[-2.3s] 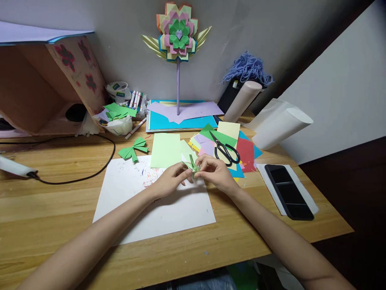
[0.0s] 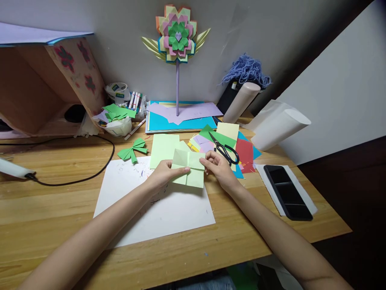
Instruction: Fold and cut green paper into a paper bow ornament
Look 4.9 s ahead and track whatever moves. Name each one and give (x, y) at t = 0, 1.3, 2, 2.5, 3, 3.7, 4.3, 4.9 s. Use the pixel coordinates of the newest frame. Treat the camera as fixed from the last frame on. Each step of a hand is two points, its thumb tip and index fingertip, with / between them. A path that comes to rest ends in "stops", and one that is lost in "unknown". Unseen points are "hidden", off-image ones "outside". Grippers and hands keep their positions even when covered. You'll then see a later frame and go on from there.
light green folded paper: (189, 168) (189, 173) (196, 159) (187, 164) (192, 177) (192, 157) (174, 147) (167, 145)
black-handled scissors: (223, 149) (223, 149) (223, 149) (223, 149) (223, 149) (223, 149) (221, 146) (198, 174)
left hand: (190, 169)/(191, 167) (191, 173)/(189, 170) (171, 147)/(187, 159) (188, 167)/(189, 169) (192, 179)/(187, 181) (189, 165)/(190, 166) (176, 155)/(174, 152) (168, 149)/(168, 147)
right hand: (200, 160)/(207, 163) (193, 168)/(189, 168) (206, 157)/(204, 157) (201, 172)/(191, 176) (195, 170)/(197, 170) (196, 163)/(193, 162) (219, 152)/(223, 150) (216, 159)/(195, 187)

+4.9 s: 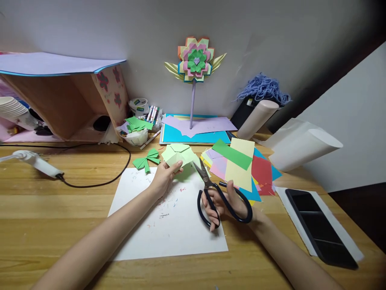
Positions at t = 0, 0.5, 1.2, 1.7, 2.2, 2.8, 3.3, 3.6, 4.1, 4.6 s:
light green folded paper: (180, 158) (180, 160) (181, 160) (182, 161) (182, 160) (182, 160) (184, 166) stops
left hand: (182, 162)/(181, 159) (185, 165)/(182, 163) (185, 165)/(183, 165) (186, 166)/(182, 166) (186, 166)/(183, 165) (185, 166)/(182, 164) (187, 167)/(187, 163) stops
right hand: (232, 178)/(207, 206) (222, 181)/(203, 208) (217, 184)/(201, 204) (216, 186)/(201, 205) (217, 186)/(203, 205) (215, 189)/(204, 203) (218, 188)/(203, 206) (216, 188)/(203, 204) (218, 190)/(203, 205) (218, 191)/(203, 205)

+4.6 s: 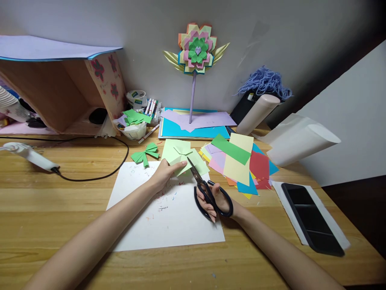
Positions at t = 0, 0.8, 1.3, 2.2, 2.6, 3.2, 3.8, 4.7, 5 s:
light green folded paper: (183, 160) (184, 160) (183, 161) (182, 154) (190, 194) (197, 183) (198, 183) (198, 167) (177, 153)
black-handled scissors: (204, 188) (204, 188) (204, 188) (207, 189) (228, 168) (229, 172) (231, 170) (228, 173) (222, 176)
left hand: (187, 162)/(187, 159) (187, 165)/(188, 158) (187, 164)/(187, 160) (181, 158)/(180, 156) (185, 194)/(189, 185) (186, 180)/(195, 180) (192, 179)/(196, 172) (199, 173)/(197, 179) (178, 155)/(171, 170)
right hand: (217, 185)/(202, 198) (216, 185)/(202, 198) (217, 186)/(202, 200) (225, 186)/(205, 201) (214, 167)/(217, 176) (210, 175)/(219, 174) (214, 169)/(219, 173) (213, 170)/(216, 172) (213, 177)/(211, 177)

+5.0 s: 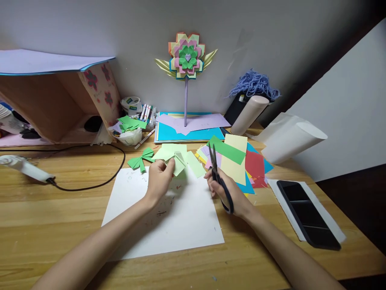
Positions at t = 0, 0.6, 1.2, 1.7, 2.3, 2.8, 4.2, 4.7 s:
light green folded paper: (173, 157) (166, 158) (174, 159) (175, 165) (175, 166) (174, 166) (177, 168) (177, 168)
black-handled scissors: (217, 177) (204, 186) (207, 188) (206, 193) stops
left hand: (173, 160)/(167, 174) (170, 159)/(164, 175) (178, 164)/(174, 184) (176, 167)/(169, 180) (176, 166)/(167, 177) (175, 165)/(167, 177) (178, 169)/(169, 180) (178, 168)/(167, 178)
right hand: (208, 179)/(206, 179) (194, 201)/(208, 194) (197, 199)/(209, 199) (213, 197)/(204, 209) (210, 197)/(206, 209) (208, 196)/(206, 207) (214, 197)/(204, 210) (212, 198)/(205, 208)

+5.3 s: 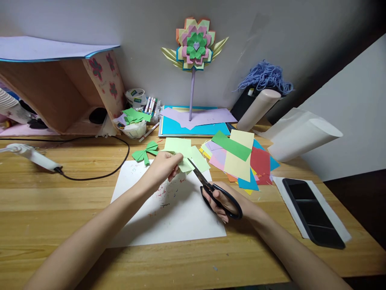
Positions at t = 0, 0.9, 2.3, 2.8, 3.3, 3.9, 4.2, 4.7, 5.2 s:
left hand: (184, 161)/(173, 170) (184, 162)/(173, 171) (182, 164)/(173, 174) (182, 164)/(174, 177) (183, 165)/(177, 177) (185, 164)/(176, 176) (183, 165)/(175, 177) (183, 164)/(174, 175) (183, 163)/(173, 173)
right hand: (215, 193)/(210, 202) (217, 192)/(209, 203) (219, 193)/(209, 206) (220, 192)/(206, 207) (221, 190)/(206, 206) (222, 187)/(207, 205) (219, 190)/(207, 206) (215, 193)/(210, 206) (212, 193)/(209, 205)

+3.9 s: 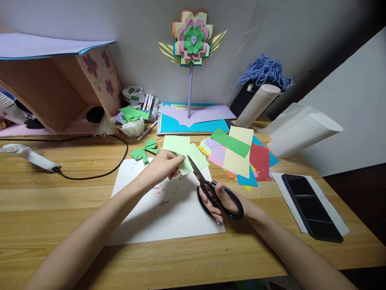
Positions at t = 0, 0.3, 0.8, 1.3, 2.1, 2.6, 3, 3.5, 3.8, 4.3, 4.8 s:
light green folded paper: (182, 163) (182, 163) (180, 162) (180, 162) (180, 158) (176, 147) (196, 189) (192, 170) (213, 148) (203, 153) (184, 148)
black-handled scissors: (207, 187) (207, 187) (207, 187) (206, 187) (208, 185) (221, 176) (234, 161) (225, 166) (231, 166) (229, 167) (217, 173)
left hand: (183, 162)/(174, 174) (181, 163)/(173, 175) (181, 162)/(172, 173) (181, 161)/(171, 171) (182, 152)/(174, 164) (181, 148)/(176, 158) (192, 188)/(192, 191) (189, 155)/(187, 162) (193, 154)/(194, 163) (199, 162)/(194, 168) (185, 150)/(184, 151)
right hand: (221, 184)/(206, 202) (217, 187)/(206, 203) (213, 190)/(209, 203) (211, 190)/(208, 202) (215, 187)/(207, 199) (246, 177)/(216, 188) (220, 159)/(221, 165) (209, 174)/(217, 169) (218, 162)/(223, 164) (206, 172)/(213, 169) (219, 165)/(205, 181)

